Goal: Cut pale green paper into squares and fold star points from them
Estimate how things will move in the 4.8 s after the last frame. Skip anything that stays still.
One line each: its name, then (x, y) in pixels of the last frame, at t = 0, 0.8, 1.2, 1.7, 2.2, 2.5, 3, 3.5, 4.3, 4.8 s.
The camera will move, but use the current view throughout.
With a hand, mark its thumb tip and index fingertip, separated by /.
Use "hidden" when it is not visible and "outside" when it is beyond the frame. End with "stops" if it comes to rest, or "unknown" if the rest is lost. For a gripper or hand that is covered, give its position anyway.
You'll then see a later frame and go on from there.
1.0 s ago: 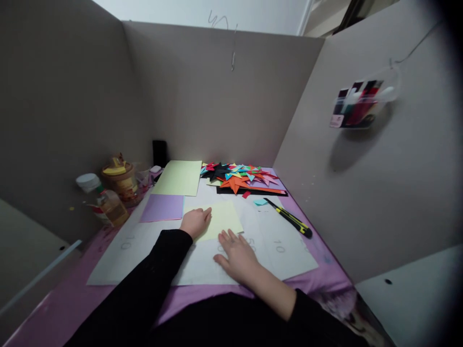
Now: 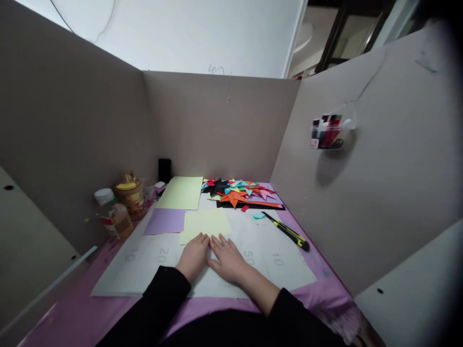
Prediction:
yellow and black utility knife: (289, 232) (289, 232) (289, 232) (283, 221) (258, 225) (258, 226) (256, 227) (257, 227) (252, 224) (253, 225)
left hand: (206, 246)/(211, 238) (197, 255)/(185, 249) (193, 254)/(182, 252) (212, 239)/(213, 225) (213, 234)/(212, 225) stops
right hand: (208, 261)/(208, 238) (221, 249)/(226, 233) (246, 235)/(249, 224) (280, 225)/(278, 216) (257, 227)/(248, 221) (257, 229)/(248, 222) (256, 229)/(248, 223) (256, 229)/(247, 223) (246, 228)/(235, 225) (250, 229)/(238, 226)

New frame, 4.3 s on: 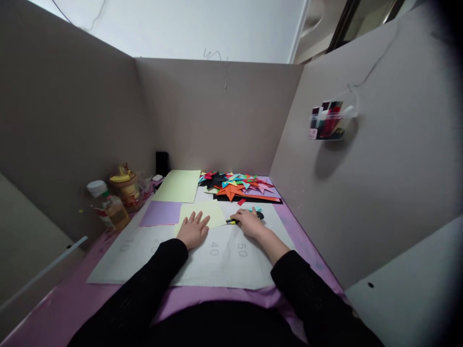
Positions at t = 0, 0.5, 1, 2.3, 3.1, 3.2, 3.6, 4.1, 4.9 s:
yellow and black utility knife: (246, 219) (247, 220) (247, 224) (241, 229) (234, 231) (234, 232) (227, 233) (212, 237) (270, 220)
right hand: (240, 222)/(230, 219) (244, 223)/(233, 220) (244, 226)/(235, 223) (237, 231)/(229, 226) (228, 233)/(221, 229) (229, 233)/(221, 229) (225, 236)/(216, 232) (209, 239)/(202, 235) (270, 221)/(267, 212)

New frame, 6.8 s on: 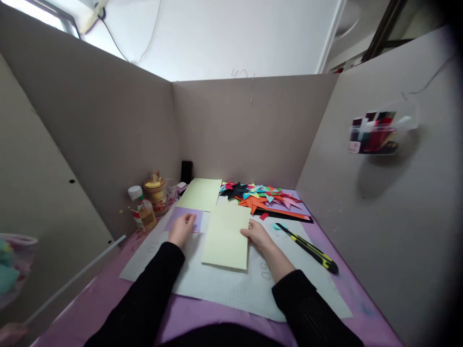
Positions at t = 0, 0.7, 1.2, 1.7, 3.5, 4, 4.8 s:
folded pale green paper: (227, 234) (232, 232) (233, 232) (232, 236) (240, 196) (233, 200) (230, 202)
purple-topped stack of paper squares: (184, 218) (192, 220) (198, 219) (207, 218) (232, 215) stops
left hand: (196, 219)/(194, 219) (182, 225)/(178, 218) unknown
right hand: (241, 232)/(241, 224) (245, 230)/(245, 222) (248, 229)/(246, 221) (245, 231)/(244, 222) (247, 221)/(246, 214) (244, 217)/(242, 211) (245, 214)/(241, 209)

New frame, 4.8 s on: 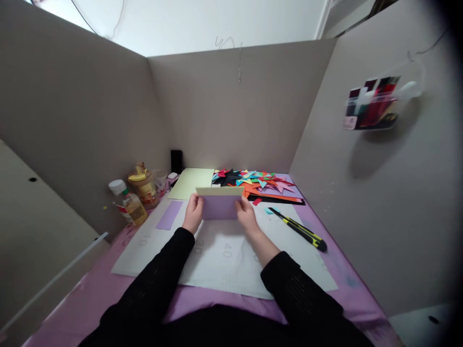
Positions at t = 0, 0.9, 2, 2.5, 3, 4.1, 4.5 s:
folded pale green paper: (220, 192) (219, 189) (213, 203) (216, 210) (217, 220) (225, 240) (234, 211)
purple-topped stack of paper squares: (220, 207) (219, 207) (216, 234) (217, 240) (218, 243) (214, 261) (216, 211)
left hand: (204, 199)/(206, 198) (205, 204)/(207, 201) (209, 213)/(208, 210) (207, 217)/(209, 213) (203, 215)/(203, 216) (214, 230)/(216, 226) (190, 196)/(201, 194)
right hand: (235, 202)/(232, 198) (233, 205)/(229, 200) (226, 212)/(227, 212) (227, 220)/(224, 214) (230, 216)/(226, 214) (223, 229)/(226, 231) (236, 203)/(243, 209)

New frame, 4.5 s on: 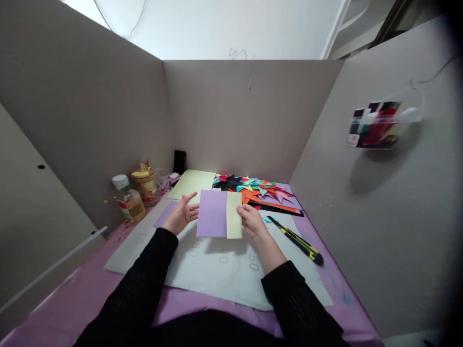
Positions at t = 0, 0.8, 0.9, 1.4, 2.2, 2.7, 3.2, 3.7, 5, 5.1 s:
folded pale green paper: (234, 215) (216, 220) (216, 221) (214, 218) (221, 218) (215, 217) (219, 214) (214, 218) (214, 223) (212, 223)
purple-topped stack of paper squares: (216, 214) (216, 202) (218, 203) (224, 200) (226, 199) (211, 200) (209, 198) (212, 202) (213, 208) (212, 206)
left hand: (192, 197)/(202, 196) (212, 223)/(206, 208) (212, 222)/(206, 208) (215, 222)/(216, 222) (202, 215)/(201, 210) (209, 221)/(207, 222) (211, 222)/(210, 219) (208, 225)/(207, 221) (202, 220)/(201, 212) (197, 217)/(193, 208)
right hand: (236, 208)/(242, 215) (229, 216)/(231, 214) (228, 216)/(228, 213) (227, 214)/(228, 211) (233, 214)/(233, 211) (231, 212)/(228, 209) (213, 222)/(216, 226) (234, 211)/(238, 201) (228, 220)/(227, 213) (226, 220)/(228, 211)

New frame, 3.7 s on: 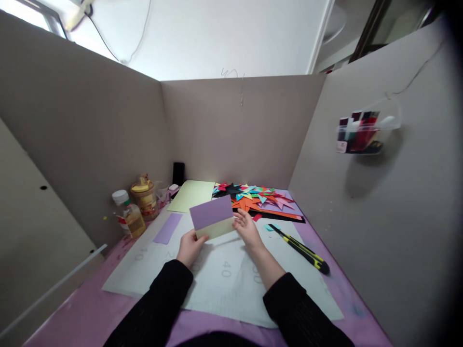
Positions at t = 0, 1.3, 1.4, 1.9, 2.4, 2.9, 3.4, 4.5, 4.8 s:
folded pale green paper: (216, 229) (216, 235) (213, 235) (216, 235) (215, 248) (212, 252) (210, 240) (214, 230) (212, 230)
purple-topped stack of paper squares: (212, 213) (214, 219) (212, 217) (212, 220) (212, 230) (213, 228) hidden (169, 233) (169, 233)
left hand: (209, 236)/(208, 233) (203, 232)/(202, 224) (198, 229)/(194, 220) (211, 248)/(211, 224) (201, 255)/(204, 252) (205, 248)/(208, 233) unknown
right hand: (235, 221)/(239, 211) (229, 231)/(228, 224) (228, 231)/(229, 221) (276, 234)/(279, 224) (237, 251)/(228, 236) (234, 251)/(227, 248) (232, 249)/(225, 245) (229, 235)/(230, 227) (230, 234)/(230, 230)

